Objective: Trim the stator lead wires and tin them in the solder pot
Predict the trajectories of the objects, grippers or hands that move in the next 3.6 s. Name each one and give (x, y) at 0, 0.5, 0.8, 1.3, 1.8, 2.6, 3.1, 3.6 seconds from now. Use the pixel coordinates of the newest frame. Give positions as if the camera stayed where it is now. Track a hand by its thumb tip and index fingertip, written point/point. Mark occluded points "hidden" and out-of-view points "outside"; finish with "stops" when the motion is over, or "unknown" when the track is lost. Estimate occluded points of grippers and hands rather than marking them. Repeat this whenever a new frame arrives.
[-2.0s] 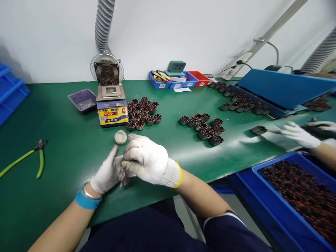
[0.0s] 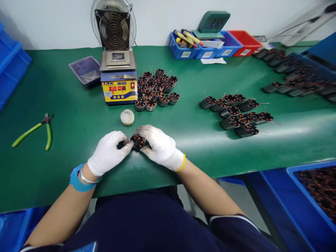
copper-wound stator: (138, 142) (139, 141) (143, 131) (141, 118) (140, 114) hidden hidden (142, 68)
left hand: (132, 143)/(126, 147) (128, 136)/(122, 144) (110, 120)/(111, 128) (123, 124)/(119, 114) (118, 122)/(121, 116) (116, 119)/(121, 114) stops
right hand: (142, 145)/(135, 134) (142, 147)/(138, 134) (144, 137)/(145, 122) (139, 126)/(137, 113) (142, 121)/(136, 109) unknown

